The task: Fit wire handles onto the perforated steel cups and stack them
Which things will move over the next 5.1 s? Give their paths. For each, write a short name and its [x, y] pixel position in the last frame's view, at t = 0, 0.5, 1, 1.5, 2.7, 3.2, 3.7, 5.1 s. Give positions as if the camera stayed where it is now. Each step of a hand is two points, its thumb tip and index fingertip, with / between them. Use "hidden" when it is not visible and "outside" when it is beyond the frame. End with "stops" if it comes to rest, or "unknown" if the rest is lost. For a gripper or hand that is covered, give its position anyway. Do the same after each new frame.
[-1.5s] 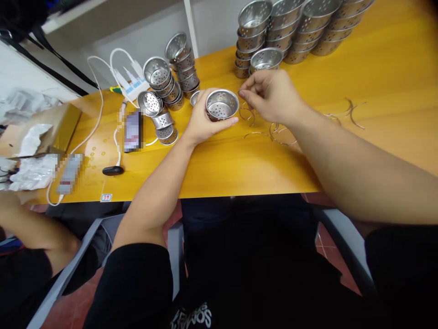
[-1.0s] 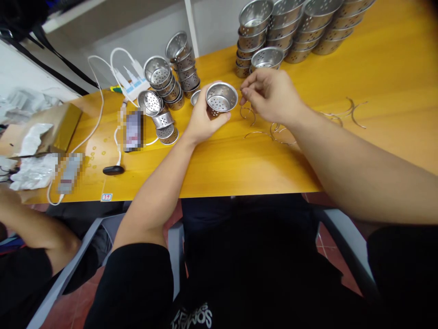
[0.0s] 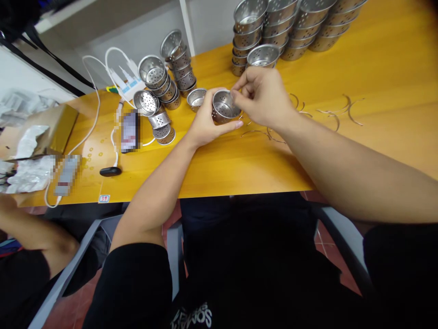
perforated steel cup: [226, 106] [216, 104] [218, 105] [218, 105] [213, 101] [212, 97] hidden [196, 94]
curved wire handle: [231, 97] [225, 101] [223, 107] [223, 106] [216, 99] [217, 96] hidden hidden
left hand: [237, 127]/[226, 90] [228, 116]/[226, 98] [231, 121]/[224, 94] [230, 121]/[224, 94] [223, 119]/[216, 86] [223, 114]/[214, 79] unknown
right hand: [221, 98]/[235, 96] [226, 107]/[228, 101] [222, 110]/[233, 102] [223, 106]/[230, 104] [223, 118]/[215, 109] [220, 116]/[217, 103] [221, 105]/[222, 84] [260, 73]/[263, 51]

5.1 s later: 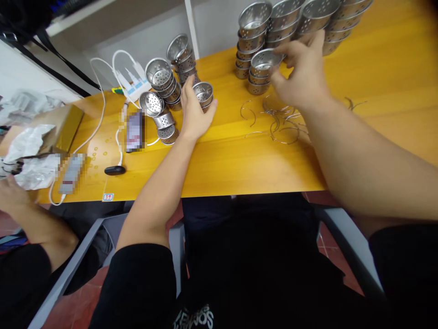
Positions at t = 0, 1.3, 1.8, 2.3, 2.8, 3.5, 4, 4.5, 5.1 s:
perforated steel cup: [265, 63] [225, 96] [222, 94] [222, 94] [230, 99] [235, 107] [231, 104] [226, 99] [229, 104]
curved wire handle: hidden hidden [270, 110] [267, 108] [260, 77] [243, 88] [243, 86] [247, 74] [238, 89]
left hand: [216, 101]/[193, 73] [235, 113]/[222, 76] [230, 111]/[216, 75] [230, 110]/[216, 78] [237, 120]/[228, 82] [242, 130]/[237, 97] [238, 123]/[234, 87] [235, 115]/[224, 79] [239, 120]/[227, 82]
right hand: [264, 75]/[268, 54] [229, 116]/[233, 96] unknown

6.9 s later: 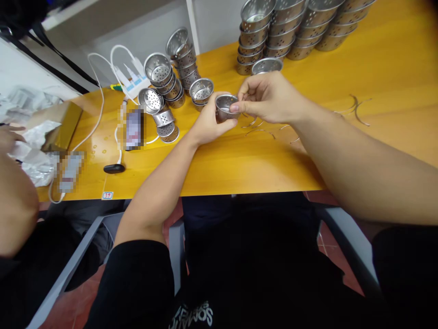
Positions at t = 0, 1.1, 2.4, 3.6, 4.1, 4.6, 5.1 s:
perforated steel cup: [227, 107] [222, 98] [221, 99] [211, 83] [198, 78] [198, 83] [196, 83]
curved wire handle: [229, 108] [232, 94] [227, 99] hidden hidden hidden hidden
left hand: [234, 121]/[231, 98] [231, 111]/[220, 83] [229, 115]/[220, 80] [224, 98]/[204, 65] [207, 91]/[185, 66] [207, 98]/[186, 69] [233, 102]/[224, 64]
right hand: [230, 114]/[240, 103] [231, 99]/[235, 95] [230, 118]/[229, 108] [234, 103]/[236, 54] [233, 94]/[236, 73] [256, 67]/[260, 54] [261, 85]/[269, 80]

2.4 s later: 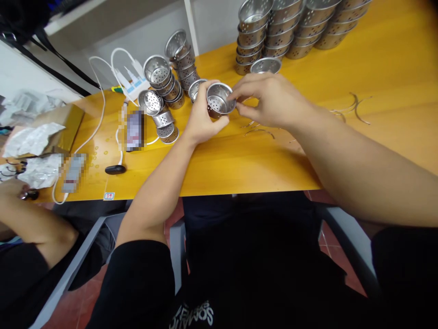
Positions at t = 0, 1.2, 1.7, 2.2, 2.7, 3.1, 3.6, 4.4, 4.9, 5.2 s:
perforated steel cup: [220, 100] [209, 85] [196, 79] [197, 85] stops
perforated steel cup: [266, 66] [266, 66] [266, 66] [266, 66] [264, 71] [275, 49] [228, 99] [231, 103] [229, 100] [229, 100]
curved wire handle: hidden hidden hidden hidden hidden hidden hidden [272, 104] [271, 99] [263, 99]
left hand: [228, 115]/[219, 80] [222, 99]/[202, 67] [206, 92]/[184, 68] [206, 99]/[186, 71] [232, 103]/[222, 65] [231, 105]/[226, 74] [236, 117]/[224, 75] [236, 120]/[226, 81] [234, 119]/[222, 75] [234, 119]/[220, 74]
right hand: [229, 118]/[228, 108] [233, 104]/[233, 55] [231, 94]/[234, 74] [254, 68]/[258, 55] [260, 85]/[268, 80] [265, 66]/[278, 63] [244, 104]/[243, 82] [278, 114]/[276, 108] [275, 106]/[271, 101] [271, 103]/[265, 100]

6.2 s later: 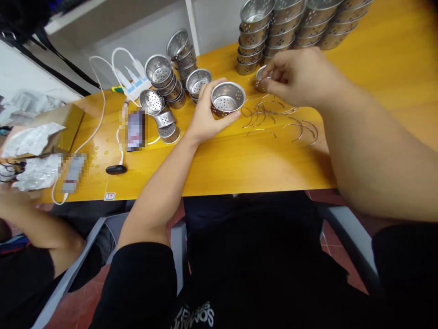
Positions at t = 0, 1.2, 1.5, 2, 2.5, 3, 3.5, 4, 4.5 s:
curved wire handle: [261, 83] [243, 79] [240, 82] [238, 90] [234, 96] [230, 105] [229, 108] [228, 107] [233, 95]
left hand: [236, 115]/[226, 80] [239, 118]/[230, 83] [239, 117]/[230, 85] [243, 120]/[230, 86] [244, 119]/[232, 92] [238, 120]/[231, 95] [240, 119]/[231, 95] [239, 120]/[231, 95] [236, 114]/[225, 87]
right hand: [265, 86]/[264, 84] [238, 91]/[247, 86] [241, 94]/[246, 89] [233, 99]/[238, 97] [228, 96]/[234, 95] [233, 107]/[241, 100] [230, 110]/[241, 102] [230, 110]/[240, 103] [237, 92]/[240, 87]

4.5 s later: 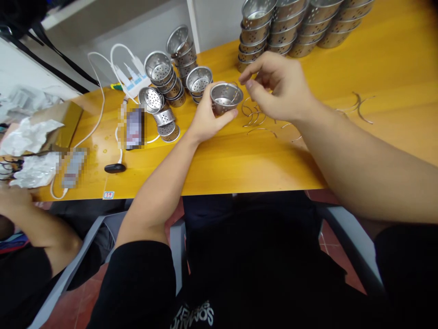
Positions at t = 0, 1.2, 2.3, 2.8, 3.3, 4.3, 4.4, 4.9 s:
perforated steel cup: [225, 98] [218, 84] hidden hidden [196, 69] [186, 74] stops
perforated steel cup: [273, 66] [273, 66] [273, 66] [273, 66] [273, 66] [273, 66] [273, 66] [268, 78]
perforated steel cup: hidden hidden [210, 101] [209, 99] [207, 98] [199, 99] stops
left hand: [236, 112]/[226, 85] [231, 102]/[210, 61] unknown
right hand: [238, 90]/[241, 85] [234, 102]/[230, 74] [230, 101]/[227, 85] [228, 104]/[228, 92] [228, 108]/[225, 96] [267, 64]/[267, 60] [272, 65]/[270, 58] [257, 95]/[274, 63]

